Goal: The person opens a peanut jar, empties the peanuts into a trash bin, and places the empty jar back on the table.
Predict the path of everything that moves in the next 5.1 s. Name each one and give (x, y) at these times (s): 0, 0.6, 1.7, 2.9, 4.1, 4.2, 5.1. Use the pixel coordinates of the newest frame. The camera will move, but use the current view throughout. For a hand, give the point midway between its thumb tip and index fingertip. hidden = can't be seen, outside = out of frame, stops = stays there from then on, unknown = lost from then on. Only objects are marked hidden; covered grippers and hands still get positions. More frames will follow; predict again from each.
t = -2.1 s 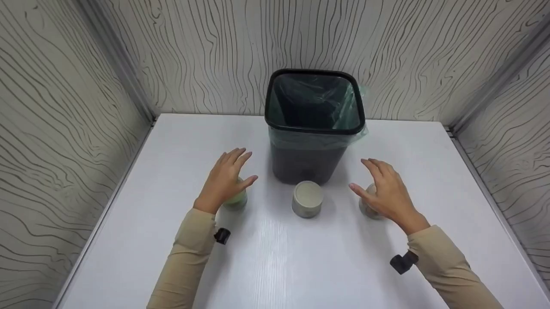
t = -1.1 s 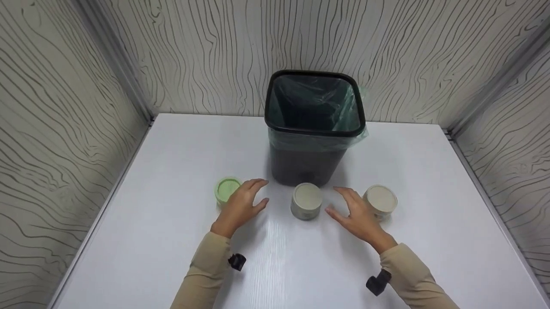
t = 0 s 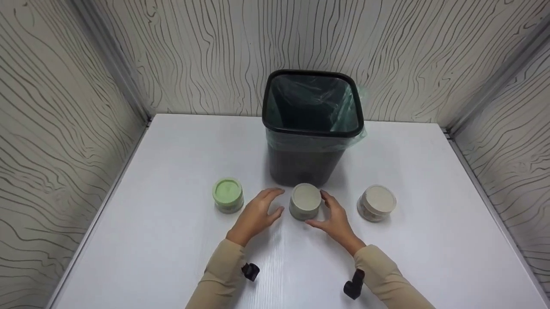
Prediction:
clear peanut jar: (304, 209) (304, 208) (302, 210) (301, 213) (301, 221) stops
beige jar lid: (306, 197) (306, 197) (303, 199) (301, 203) (296, 215) stops
left hand: (289, 206) (293, 207) (291, 210) (291, 213) (305, 223) stops
right hand: (321, 213) (315, 210) (312, 211) (307, 214) (303, 224) stops

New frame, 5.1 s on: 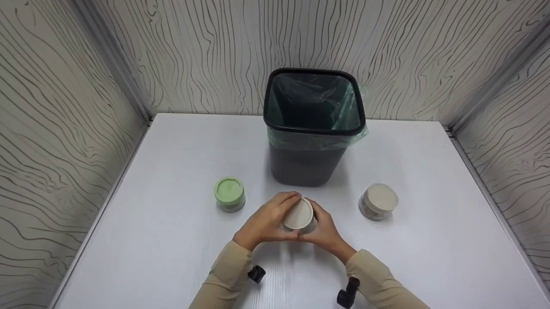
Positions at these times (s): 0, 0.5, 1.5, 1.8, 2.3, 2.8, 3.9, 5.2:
beige jar lid: (297, 213) (299, 213) (300, 209) (302, 210) (300, 214) (300, 213) (304, 207) (304, 202)
left hand: (307, 221) (310, 222) (310, 216) (309, 219) (309, 221) (309, 219) (311, 214) (312, 210)
right hand: (303, 223) (307, 224) (307, 220) (309, 220) (307, 224) (307, 223) (310, 217) (311, 212)

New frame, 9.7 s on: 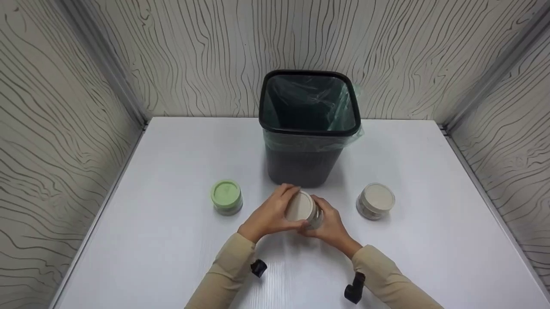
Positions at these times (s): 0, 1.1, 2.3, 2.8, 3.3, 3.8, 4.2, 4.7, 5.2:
clear peanut jar: (311, 215) (318, 213) (319, 210) stops
beige jar lid: (298, 207) (296, 205) (288, 204) (285, 203) (282, 202) stops
left hand: (311, 212) (306, 209) (297, 208) (292, 209) (289, 208) (286, 208) stops
right hand: (310, 220) (319, 220) (323, 218) (324, 217) stops

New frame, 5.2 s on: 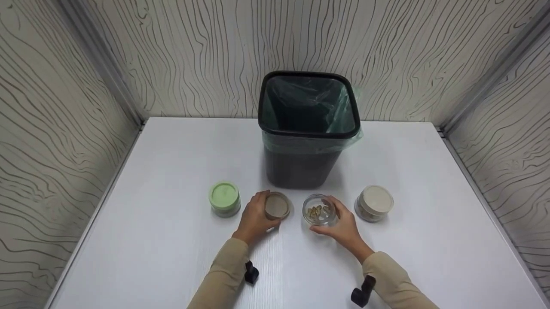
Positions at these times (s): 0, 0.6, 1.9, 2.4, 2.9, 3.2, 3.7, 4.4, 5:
clear peanut jar: (320, 211) (319, 212) (321, 209) (322, 208) (325, 206) (327, 204) (328, 201) (331, 198) (343, 185)
left hand: (282, 213) (281, 214) (280, 190) (279, 176) (273, 161) (270, 151) (264, 131) (267, 125) (270, 129)
right hand: (325, 219) (325, 219) (327, 216) (329, 215) (332, 214) (334, 212) (333, 209) (337, 206) (348, 193)

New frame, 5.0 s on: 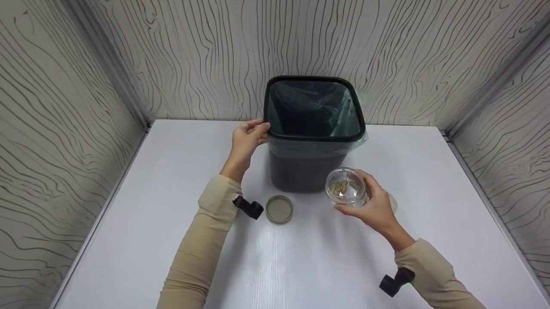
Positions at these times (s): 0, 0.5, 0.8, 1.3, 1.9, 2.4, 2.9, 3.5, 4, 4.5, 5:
clear peanut jar: (346, 188) (355, 182) (360, 178) (367, 167) (367, 157) (373, 140) (368, 123) (362, 114) (361, 112) (357, 111) (355, 109)
right hand: (351, 197) (361, 192) (365, 188) (371, 177) (372, 165) (376, 149) (374, 132) (371, 122) (370, 118) (367, 115) (367, 114)

